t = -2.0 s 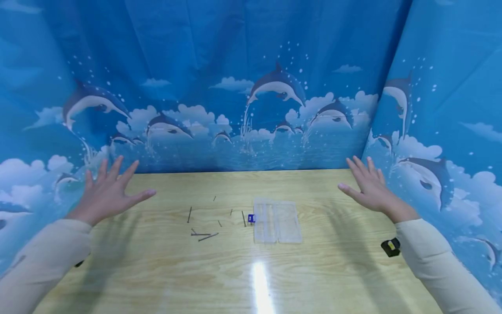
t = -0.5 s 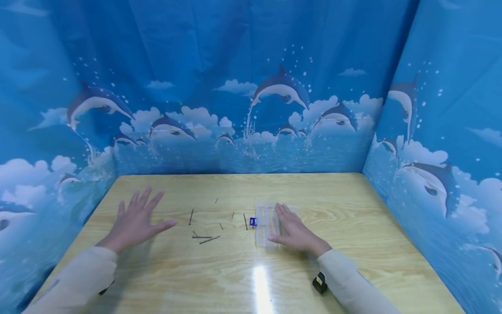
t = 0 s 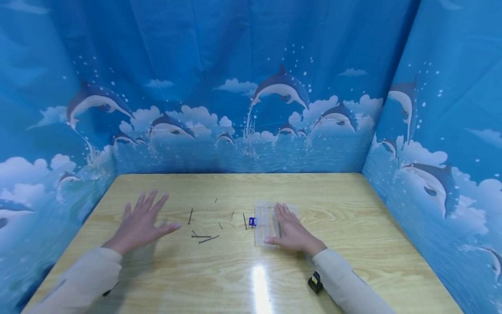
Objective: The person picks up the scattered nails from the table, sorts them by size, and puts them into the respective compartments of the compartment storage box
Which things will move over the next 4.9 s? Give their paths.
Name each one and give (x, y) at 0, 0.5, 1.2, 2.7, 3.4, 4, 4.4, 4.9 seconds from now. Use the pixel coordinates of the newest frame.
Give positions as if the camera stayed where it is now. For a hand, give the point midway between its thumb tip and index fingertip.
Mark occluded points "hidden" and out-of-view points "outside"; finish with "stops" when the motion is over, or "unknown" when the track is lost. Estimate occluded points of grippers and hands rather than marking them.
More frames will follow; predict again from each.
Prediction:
long dark nail: (209, 239) (209, 239) (209, 239) (210, 239) (209, 238) (214, 231) (235, 224) (259, 216)

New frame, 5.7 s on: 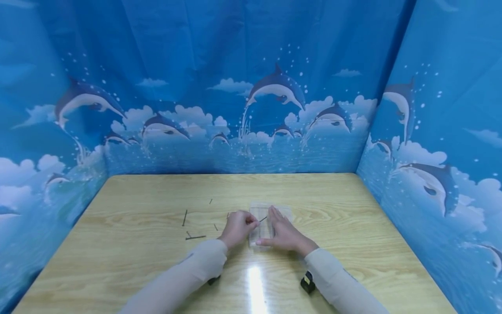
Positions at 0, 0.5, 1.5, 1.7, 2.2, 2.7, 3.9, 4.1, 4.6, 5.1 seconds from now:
long dark nail: (262, 220) (269, 228) stops
left hand: (259, 225) (256, 223) (221, 219) (211, 221) (188, 229) (183, 238) (185, 240) (185, 241) (185, 239) (191, 233)

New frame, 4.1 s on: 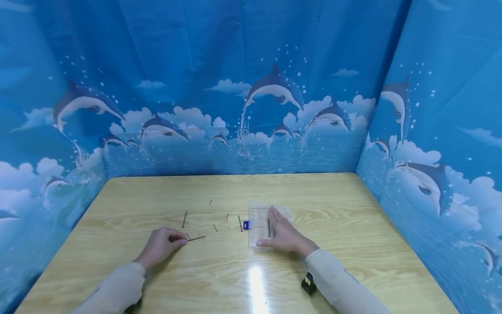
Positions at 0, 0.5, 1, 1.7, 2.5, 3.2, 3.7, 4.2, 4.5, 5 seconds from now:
long dark nail: (196, 238) (196, 236) (200, 232) (223, 222) (256, 220) (261, 222) (266, 228) stops
left hand: (185, 242) (185, 240) (191, 234) (215, 225) (251, 223) (260, 226) (260, 225) (245, 219) (237, 222) (238, 232)

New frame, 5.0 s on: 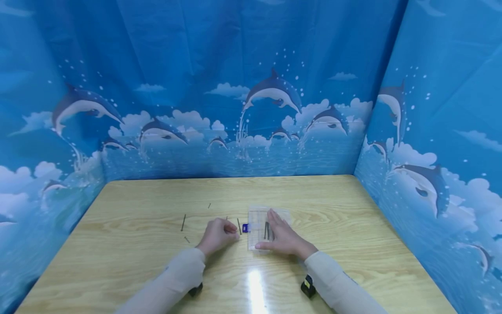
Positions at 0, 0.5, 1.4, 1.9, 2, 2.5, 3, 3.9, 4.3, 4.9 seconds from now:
long dark nail: (239, 226) (239, 226) (237, 224) (238, 223) (238, 223) (235, 219) (232, 219) (232, 217) (248, 219) (261, 225)
left hand: (237, 235) (240, 236) (235, 233) (237, 232) (238, 231) (232, 230) (226, 229) (227, 222) (243, 225) (258, 229)

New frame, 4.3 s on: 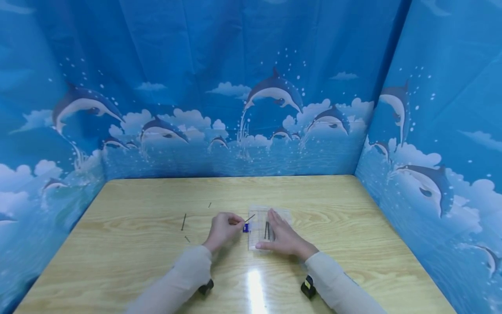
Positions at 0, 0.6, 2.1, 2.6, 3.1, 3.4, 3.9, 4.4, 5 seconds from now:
long dark nail: (249, 219) (262, 225) (262, 232) stops
left hand: (244, 224) (259, 229) (247, 220) (204, 214) (179, 227) (180, 230) stops

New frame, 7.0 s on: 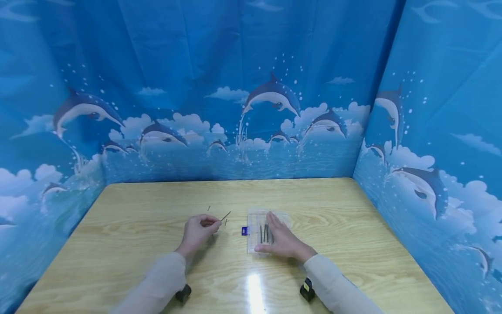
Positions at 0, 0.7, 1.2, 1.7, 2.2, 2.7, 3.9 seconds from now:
long dark nail: (224, 217) (256, 227) (258, 229) (261, 228) (263, 234) stops
left hand: (218, 223) (252, 231) (257, 233) (259, 233) (259, 231) (240, 217) (183, 242)

